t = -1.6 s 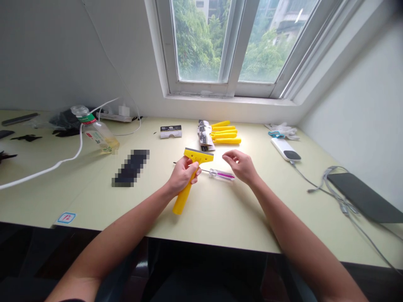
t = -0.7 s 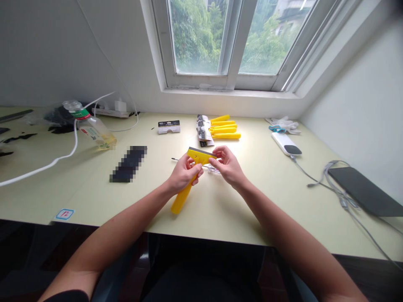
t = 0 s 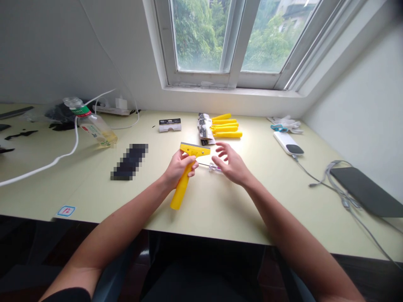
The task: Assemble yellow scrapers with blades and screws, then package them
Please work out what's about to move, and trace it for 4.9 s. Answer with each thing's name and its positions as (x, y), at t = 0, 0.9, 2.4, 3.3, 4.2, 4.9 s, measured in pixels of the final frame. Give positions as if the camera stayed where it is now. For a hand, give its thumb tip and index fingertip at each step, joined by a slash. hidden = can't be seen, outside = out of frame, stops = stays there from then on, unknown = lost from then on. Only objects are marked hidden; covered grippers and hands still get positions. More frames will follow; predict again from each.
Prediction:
yellow scraper: (187, 171) (184, 167) (183, 169) (185, 169) (184, 169) (180, 164)
screwdriver with clear purple handle: (210, 167) (248, 144) (248, 147) (246, 146) (246, 150) (233, 146)
left hand: (199, 158)/(194, 152) (194, 156)/(187, 151) (194, 158)/(190, 153) (195, 159)/(190, 152) (196, 159)/(190, 153) (187, 153)/(183, 148)
right hand: (214, 160)/(214, 151) (293, 129)/(283, 133) (295, 135)/(285, 136) (289, 131)/(281, 135) (284, 133)/(282, 135) (250, 142)/(256, 133)

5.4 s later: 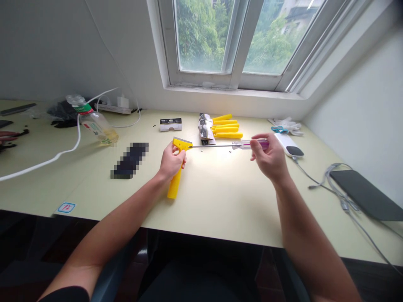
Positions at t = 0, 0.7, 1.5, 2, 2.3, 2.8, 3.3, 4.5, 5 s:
yellow scraper: (178, 163) (179, 164) (181, 165) (179, 164) (178, 164) (178, 164) (178, 164) (183, 160) (187, 166)
screwdriver with clear purple handle: (232, 145) (229, 147) (229, 147) (226, 147) (224, 146) (225, 147) (226, 148) (194, 177) (194, 177)
left hand: (188, 152)/(184, 147) (188, 154)/(185, 148) (189, 154)/(187, 149) (188, 154)/(185, 148) (188, 155)/(184, 148) (188, 155)/(185, 149) (188, 155)/(185, 148) (191, 148)/(187, 146) (199, 153)/(197, 152)
right hand: (248, 144)/(252, 134) (248, 144)/(253, 133) (249, 143)/(253, 135) (247, 142)/(251, 135) (243, 145)/(248, 137) (245, 145)/(249, 136) (243, 147)/(246, 140) (201, 151)/(201, 153) (203, 153)/(204, 155)

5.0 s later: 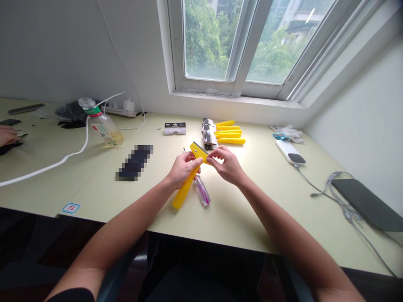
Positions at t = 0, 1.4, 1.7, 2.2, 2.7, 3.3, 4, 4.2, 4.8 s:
yellow scraper: (192, 170) (201, 162) (197, 169) (200, 175) (200, 177) (200, 178) (188, 161) (184, 157) (190, 162)
screwdriver with clear purple handle: (196, 180) (196, 180) (196, 180) (196, 180) (196, 180) (196, 180) (200, 178) (201, 179) (248, 147)
small screw: hidden (234, 157) (219, 151) (215, 156) hidden hidden hidden hidden hidden
left hand: (205, 158)/(202, 157) (204, 165)/(211, 160) (206, 160)/(206, 153) (211, 167)/(212, 161) (214, 178)/(211, 166) (214, 174)/(210, 162) (196, 154)/(190, 144) (191, 149)/(185, 140) (198, 155)/(191, 145)
right hand: (208, 158)/(209, 160) (235, 156)/(234, 158) (223, 153)/(221, 155) (217, 158)/(217, 159) (216, 162)/(216, 158) (218, 159)/(217, 158) (200, 186)/(199, 172) (211, 184)/(204, 170) (277, 138)/(277, 143)

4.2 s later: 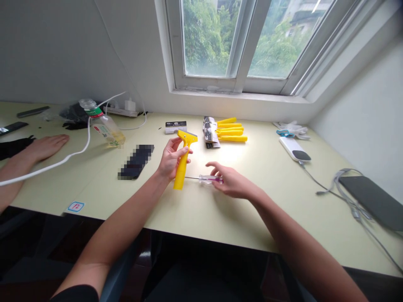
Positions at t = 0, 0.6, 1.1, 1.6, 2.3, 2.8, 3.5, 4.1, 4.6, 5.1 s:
yellow scraper: (184, 156) (190, 161) (192, 161) (189, 162) stops
screwdriver with clear purple handle: (201, 179) (247, 145) (245, 145) (242, 147) (241, 145) (239, 146) (239, 146) (240, 147) (236, 147) (236, 148)
left hand: (191, 149)/(184, 139) (197, 154)/(191, 145) (199, 156)/(193, 146) (198, 156)/(190, 147) (197, 155)/(190, 147) (197, 155)/(190, 148) stops
right hand: (212, 183)/(205, 169) (278, 135)/(278, 140) (275, 135)/(276, 141) (269, 136)/(268, 143) (260, 143)/(262, 139) (258, 144)/(258, 138) (259, 145)/(261, 138) (259, 142)/(265, 136) (252, 148)/(256, 138) (255, 145)/(262, 135)

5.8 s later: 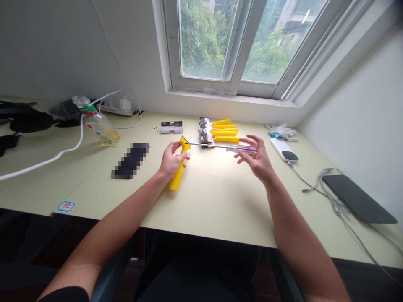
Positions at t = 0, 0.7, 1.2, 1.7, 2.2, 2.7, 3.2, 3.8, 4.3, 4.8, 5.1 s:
yellow scraper: (181, 161) (176, 159) (178, 161) (170, 151) (168, 151) (165, 149) (174, 150) (185, 154) (187, 148) (197, 156) (198, 154)
screwdriver with clear purple handle: (225, 148) (220, 145) (223, 146) (215, 170) (187, 178) stops
black and white cardboard sleeve: (171, 128) (171, 128) (171, 128) (171, 128) (171, 128) (168, 123) (217, 155) (204, 172) (206, 171) (202, 179) (209, 172)
left hand: (190, 153)/(184, 145) (182, 147)/(179, 138) (185, 149)/(182, 140) (168, 139)/(164, 135) (162, 139)/(156, 137) (158, 138)/(154, 137) (169, 138)/(162, 135) (185, 145)/(177, 139) (187, 143)/(185, 137) (197, 146)/(197, 144) (198, 148)/(198, 144)
right hand: (239, 151)/(245, 140) (237, 151)/(239, 145) (242, 158)/(242, 149) (233, 186)/(229, 177) (181, 138)/(181, 136) (174, 124)/(177, 127) (227, 149)/(226, 155) (215, 164)/(215, 167) (211, 170)/(210, 164) (211, 172)/(211, 171) (221, 163)/(219, 163)

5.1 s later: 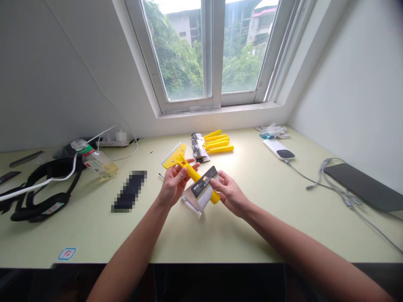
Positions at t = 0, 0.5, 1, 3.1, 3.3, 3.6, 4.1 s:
yellow scraper: (191, 172) (201, 179) (230, 197) (216, 156) stops
black and white cardboard sleeve: (203, 189) (205, 191) (215, 176) (199, 159) stops
plastic drink bottle with green label: (98, 162) (98, 162) (98, 162) (98, 162) (98, 162) (95, 162) (115, 151)
left hand: (188, 168)/(188, 163) (199, 182)/(200, 165) (180, 173)/(192, 155) unknown
right hand: (212, 179)/(212, 177) (212, 191)/(208, 165) (222, 175)/(222, 154) (223, 178)/(220, 175) stops

